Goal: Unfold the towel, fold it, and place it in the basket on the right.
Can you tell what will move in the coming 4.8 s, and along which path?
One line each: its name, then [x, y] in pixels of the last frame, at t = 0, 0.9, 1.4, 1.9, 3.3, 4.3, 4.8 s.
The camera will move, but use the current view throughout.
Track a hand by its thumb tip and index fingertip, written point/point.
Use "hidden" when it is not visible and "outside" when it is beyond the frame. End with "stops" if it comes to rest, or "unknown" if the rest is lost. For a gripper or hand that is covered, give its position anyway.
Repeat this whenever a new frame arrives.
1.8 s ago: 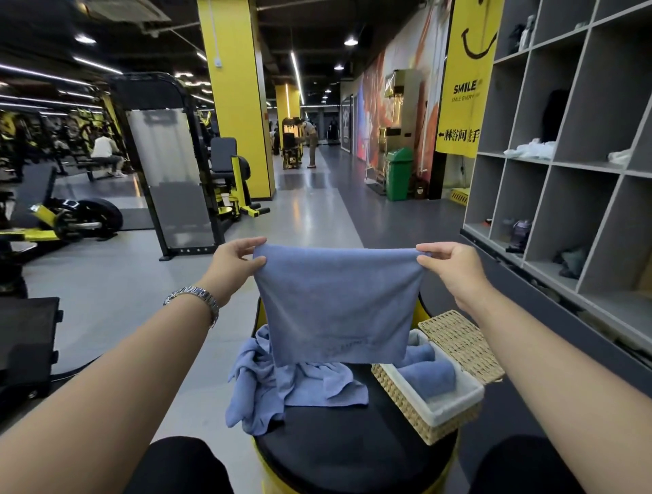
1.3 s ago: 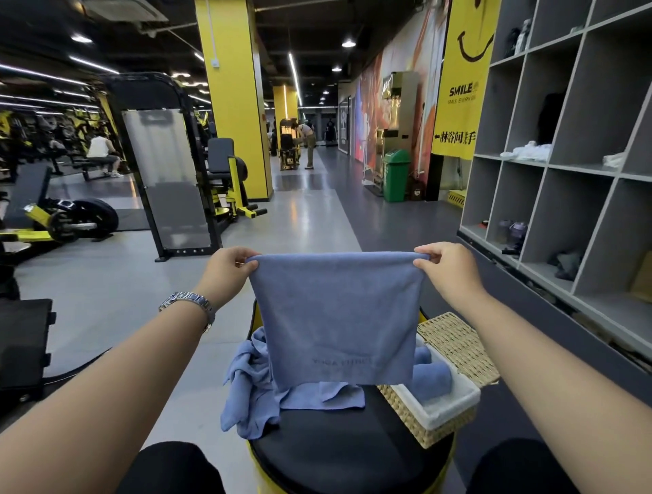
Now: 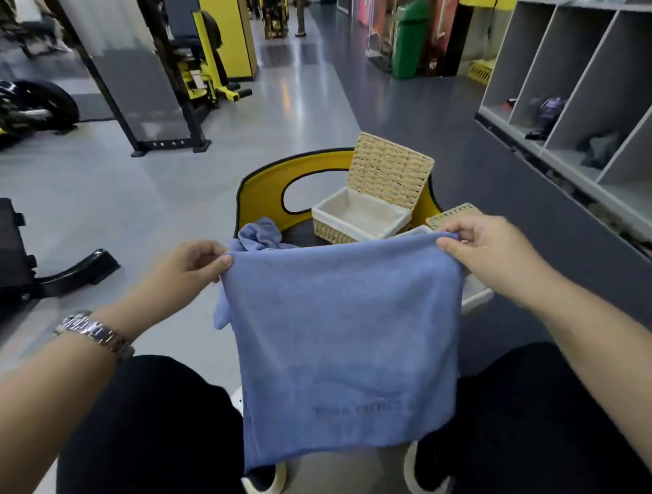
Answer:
blue towel: [344, 346] [320, 319] [327, 339] [323, 344] [360, 335] [335, 327] [337, 322]
left hand: [230, 258]/[231, 271] [245, 303]/[253, 300] [255, 370]/[271, 367] [265, 345]/[247, 341] [344, 350]/[357, 345] [311, 318]/[316, 308] [305, 314]/[315, 303]
right hand: [437, 239]/[429, 240] [397, 287]/[387, 284] [404, 344]/[394, 350] [373, 337]/[361, 340] [384, 323]/[375, 294] [349, 320]/[352, 287] [371, 316]/[368, 307]

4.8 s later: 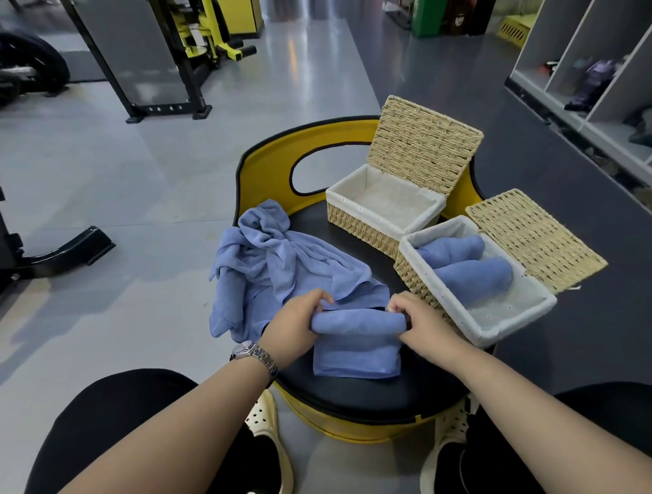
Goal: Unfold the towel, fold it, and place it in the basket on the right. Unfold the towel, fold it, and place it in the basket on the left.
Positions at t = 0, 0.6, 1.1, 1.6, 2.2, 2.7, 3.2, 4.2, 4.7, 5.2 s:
blue towel: [358, 336] [365, 358] [368, 360] [496, 293] [504, 293] [498, 309] [494, 302] stops
blue towel: [319, 267] [319, 267] [319, 267] [319, 267] [319, 267] [319, 267] [319, 267] [323, 302] [346, 327] [345, 326]
left hand: [319, 325]/[331, 312] [344, 369]/[339, 338] [349, 383]/[349, 345] [469, 311]/[463, 288] [484, 304]/[471, 279] [468, 307]/[458, 300] [474, 309]/[458, 301] [289, 306]/[296, 285] [305, 310]/[299, 271] [298, 281]/[300, 272]
right hand: [399, 329]/[398, 321] [385, 369]/[378, 318] [399, 378]/[385, 340] [530, 299]/[520, 294] [524, 289]/[521, 286] [524, 293]/[516, 297] [522, 298]/[517, 301] [367, 313]/[361, 317] [340, 277]/[345, 276] [338, 272]/[334, 267]

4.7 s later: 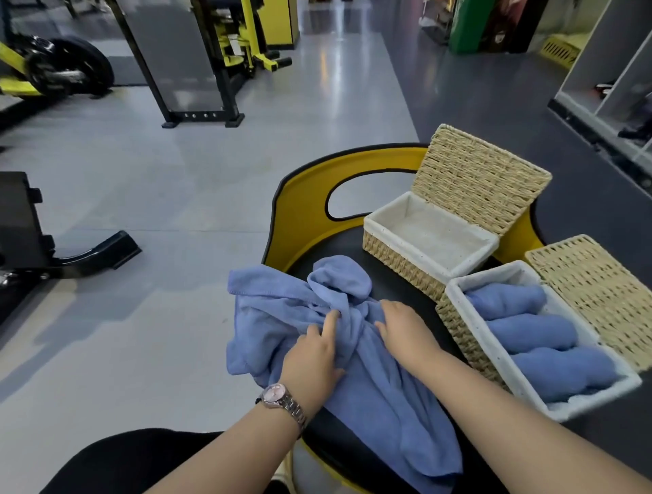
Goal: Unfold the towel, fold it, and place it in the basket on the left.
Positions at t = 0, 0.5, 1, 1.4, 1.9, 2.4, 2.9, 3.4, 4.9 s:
blue towel: [379, 377] [379, 378] [362, 383] [369, 339] [437, 283] [425, 343] [410, 314] [452, 299] [423, 334]
left hand: [337, 359]/[333, 314] [334, 329]/[337, 319] [319, 327]/[308, 323] [300, 293]/[302, 284] [311, 223]/[322, 214] [290, 132]/[306, 176] [247, 139]/[257, 143] [300, 197]/[314, 138] [269, 221]/[262, 244]
right hand: [377, 321]/[382, 320] [376, 319]/[372, 311] [382, 328]/[393, 327] [426, 259]/[414, 250] [609, 197]/[605, 172] outside outside/[640, 248] outside outside

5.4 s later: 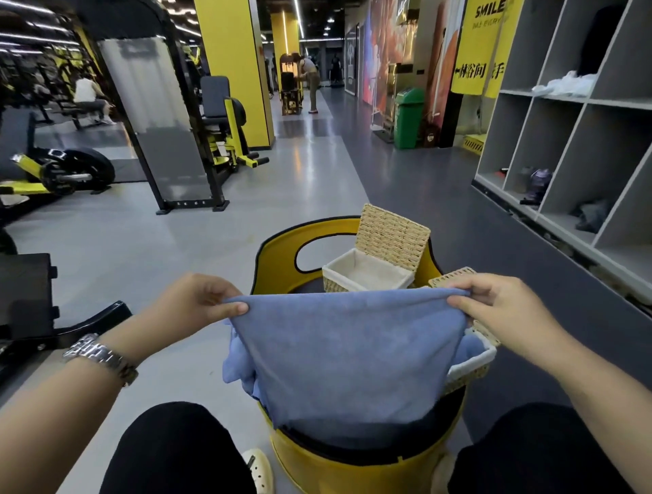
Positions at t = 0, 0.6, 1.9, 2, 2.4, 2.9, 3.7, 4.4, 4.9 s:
blue towel: [346, 359] [331, 344] [333, 378] [334, 378] [335, 379] [335, 377] [340, 313] [342, 364] [344, 377]
left hand: [245, 309]/[242, 314] [274, 295]/[275, 297] [272, 401]/[271, 411] [274, 403]/[264, 413] [291, 414]/[275, 412] [288, 364]/[280, 367] [319, 267]/[322, 274] [319, 368]/[325, 362] [319, 362]/[325, 357]
right hand: [449, 301]/[437, 296] [386, 293]/[381, 293] [380, 390]/[369, 391] [358, 393]/[346, 392] [309, 369]/[301, 346] [321, 369]/[321, 358] [352, 275]/[355, 271] [368, 358]/[359, 355] [360, 359]/[357, 355]

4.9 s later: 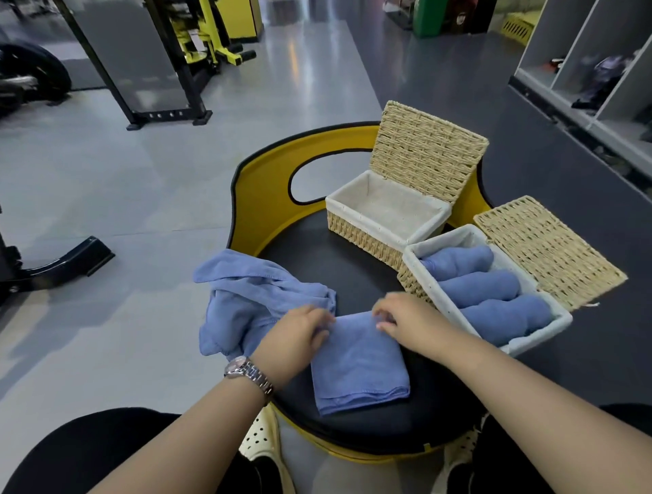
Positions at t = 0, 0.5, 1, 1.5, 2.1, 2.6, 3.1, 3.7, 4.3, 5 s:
blue towel: [359, 360] [356, 348] [358, 353] [363, 367] [380, 222] [370, 203] stops
blue towel: [253, 300] [253, 300] [253, 300] [253, 300] [253, 300] [253, 300] [253, 300] [278, 311] [279, 312] [351, 331]
left hand: [324, 331]/[332, 324] [326, 336]/[329, 328] [337, 376]/[336, 361] [343, 395]/[342, 346] [364, 244]/[361, 224] [357, 205]/[355, 196] [351, 203]/[349, 196] [253, 302]/[262, 303] [253, 283]/[255, 255] [336, 255]/[344, 249]
right hand: [379, 325]/[374, 319] [377, 337]/[376, 325] [375, 367]/[392, 361] [385, 380]/[369, 329] [402, 225]/[389, 208] [379, 194]/[373, 193] [377, 196]/[372, 192] [316, 296]/[316, 292] [289, 276]/[296, 282] [352, 264]/[366, 263]

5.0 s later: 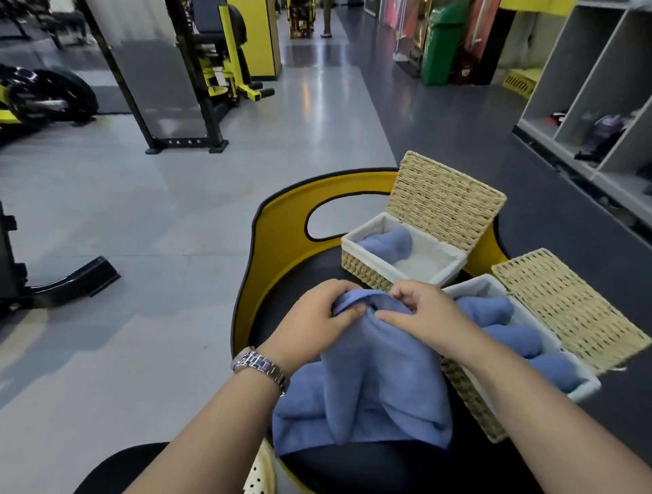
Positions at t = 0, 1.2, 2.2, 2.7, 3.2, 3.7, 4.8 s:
blue towel: [367, 382] [349, 332] [400, 356] [366, 299] [380, 294] [383, 278] [378, 277]
left hand: [361, 305]/[368, 299] [229, 229]/[252, 223] [408, 423]/[424, 448] [308, 295]/[298, 280] [271, 274]/[280, 258] [246, 235]/[302, 223] [213, 170]/[221, 147]
right hand: [376, 314]/[390, 314] [456, 361]/[491, 357] [494, 294]/[469, 277] [521, 257]/[532, 285] [563, 217]/[556, 234] [588, 203]/[579, 184] [631, 197]/[632, 152]

